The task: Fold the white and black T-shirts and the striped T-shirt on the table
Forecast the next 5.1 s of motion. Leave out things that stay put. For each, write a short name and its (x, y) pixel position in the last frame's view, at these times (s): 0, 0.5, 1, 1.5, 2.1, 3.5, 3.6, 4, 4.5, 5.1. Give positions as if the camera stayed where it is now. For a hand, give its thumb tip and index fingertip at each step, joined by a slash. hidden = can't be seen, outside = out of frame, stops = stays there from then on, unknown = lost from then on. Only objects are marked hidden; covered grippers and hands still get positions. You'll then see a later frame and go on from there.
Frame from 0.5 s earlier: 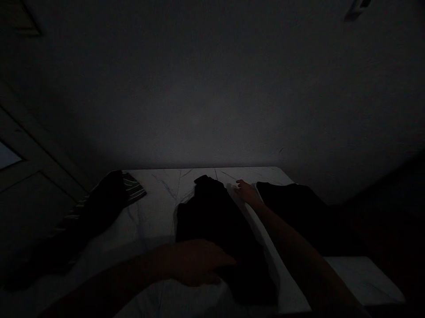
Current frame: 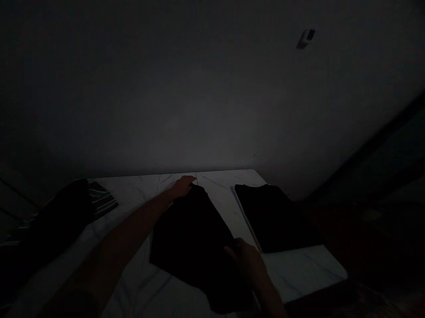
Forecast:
black T-shirt: (196, 247) (208, 237) (191, 238) (173, 225) (178, 233) (174, 247) (174, 245) (175, 231) (172, 226) (174, 223)
left hand: (189, 190)/(194, 181) (181, 185)/(183, 184) (94, 205)/(103, 202) (138, 170)/(137, 168) (155, 232)/(156, 224) outside/(110, 308) (110, 285)/(120, 270) (135, 198)/(135, 194) (135, 189)/(137, 185) (145, 180)/(147, 182)
right hand: (227, 248)/(231, 247) (250, 226)/(246, 227) (238, 219)/(241, 227) unknown

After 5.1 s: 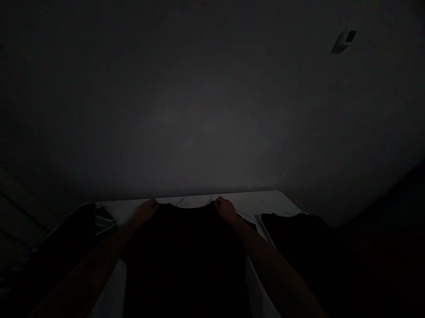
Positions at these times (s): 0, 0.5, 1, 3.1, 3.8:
black T-shirt: (187, 263) (189, 264) (191, 259) (188, 302) (190, 305)
left hand: (156, 205)/(158, 207) (152, 204)/(150, 206) (153, 203)/(149, 206) (119, 250)/(121, 230) outside
right hand: (215, 203)/(215, 203) (215, 200)/(215, 201) (215, 194)/(217, 197) outside outside

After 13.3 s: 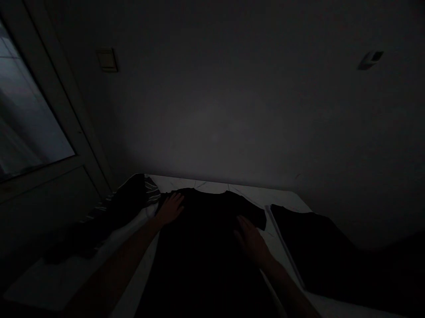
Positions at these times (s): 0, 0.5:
left hand: (183, 207)/(184, 198) (190, 197)/(191, 193)
right hand: (237, 233)/(235, 220) (228, 206)/(229, 199)

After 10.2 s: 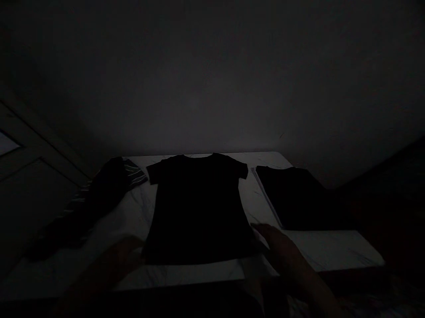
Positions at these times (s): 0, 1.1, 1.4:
right hand: (251, 235)/(243, 222) (220, 208)/(228, 193) (219, 207)/(228, 193)

